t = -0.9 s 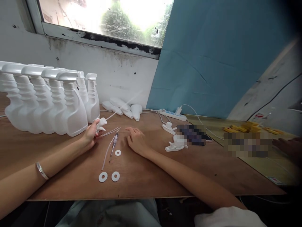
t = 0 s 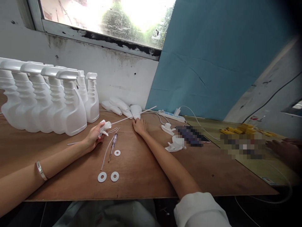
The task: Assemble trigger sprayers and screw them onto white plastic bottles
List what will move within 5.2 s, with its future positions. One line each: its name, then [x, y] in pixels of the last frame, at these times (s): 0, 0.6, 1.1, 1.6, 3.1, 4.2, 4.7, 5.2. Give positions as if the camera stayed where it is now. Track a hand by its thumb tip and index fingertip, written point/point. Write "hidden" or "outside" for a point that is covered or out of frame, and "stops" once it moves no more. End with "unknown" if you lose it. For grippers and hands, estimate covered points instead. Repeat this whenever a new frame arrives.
white plastic bottle: [136, 111] [137, 112] [137, 112] [137, 113] [165, 108] [173, 98] [184, 95] [160, 95]
right hand: [134, 120]/[136, 121] [135, 120]/[136, 119] [134, 120]/[135, 116] [136, 119]/[139, 117] [158, 100]/[156, 103] [158, 95]/[161, 100] [163, 94]/[169, 98] [142, 101]/[148, 103]

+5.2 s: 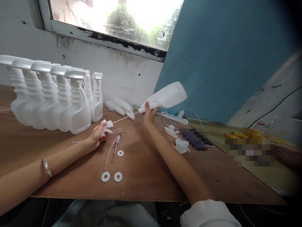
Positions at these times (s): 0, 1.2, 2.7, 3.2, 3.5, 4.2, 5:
white plastic bottle: [165, 97] [143, 122] stops
right hand: [147, 102]/[152, 105] [126, 127]/[124, 127] stops

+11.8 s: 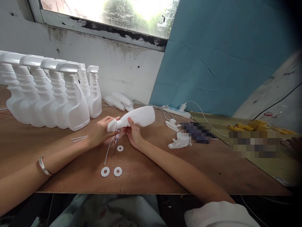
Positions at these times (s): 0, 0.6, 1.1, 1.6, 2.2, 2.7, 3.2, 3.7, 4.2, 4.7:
white trigger sprayer with dip tube: [113, 125] [112, 131] [106, 134] [104, 143] [104, 141] [81, 41] [86, 50] [99, 75] [91, 72] [85, 71]
white plastic bottle: [139, 117] [134, 117] [129, 117] [127, 119] [126, 119] [100, 91] [90, 105] [88, 112] stops
left hand: [119, 131]/[120, 117] [112, 124]/[116, 114] [121, 135]/[118, 112] [119, 136]/[124, 123] [118, 135]/[124, 121] [104, 63]/[94, 43] [103, 61]/[96, 58] [109, 82]/[107, 72] [99, 84]/[92, 74] [96, 81]/[80, 73]
right hand: [128, 118]/[126, 122] [126, 118]/[124, 123] [125, 122]/[119, 123] [124, 129]/[117, 126] [124, 128]/[117, 126] [121, 129]/[116, 127] [119, 127]/[115, 128] [118, 129]/[115, 129] stops

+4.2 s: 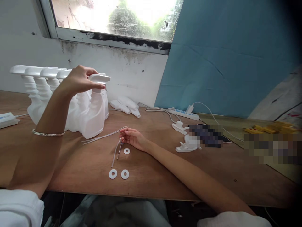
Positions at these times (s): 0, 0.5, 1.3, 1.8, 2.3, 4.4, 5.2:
white trigger sprayer with dip tube: [99, 79] [94, 78] [94, 78] [92, 80] stops
small clear-handled screwdriver: [120, 148] [120, 148] [120, 148] [120, 148] [120, 148] [121, 128] [121, 126]
left hand: [107, 90]/[101, 81] [104, 87]/[90, 81] [111, 79]/[93, 62] [150, 146]/[155, 144] [134, 155]/[147, 146] [120, 139]/[130, 132] [125, 142]/[133, 141]
right hand: [124, 132]/[122, 132] [124, 132]/[121, 132] [130, 127]/[129, 129] unknown

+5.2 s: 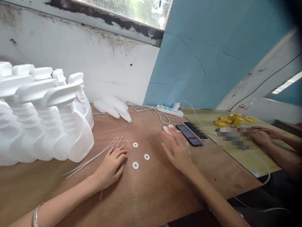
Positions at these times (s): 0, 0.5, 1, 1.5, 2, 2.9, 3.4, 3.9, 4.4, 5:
white trigger sprayer head: [179, 154] [179, 154] [180, 167] [169, 169] [133, 136] [127, 143] stops
small clear-handled screwdriver: [117, 153] [118, 150] [118, 153] [118, 154] [118, 154] [117, 154] [118, 156] [119, 157] [119, 158] [119, 160]
white ring washer: [135, 165] [133, 166] [130, 171] hidden hidden [131, 139] stops
left hand: [120, 165]/[129, 160] [126, 172]/[135, 167] [128, 170]/[129, 173] [124, 169]/[124, 174] [132, 137]/[130, 141] [130, 140]/[129, 140] [128, 142]/[130, 139] stops
right hand: [164, 144]/[162, 132] [189, 154]/[184, 147] [188, 180]/[179, 162] [170, 172]/[165, 163] [132, 136]/[134, 132] [130, 141]/[129, 136] [129, 142]/[128, 141] [130, 141]/[128, 140] [129, 142]/[129, 139] [129, 143]/[128, 142]

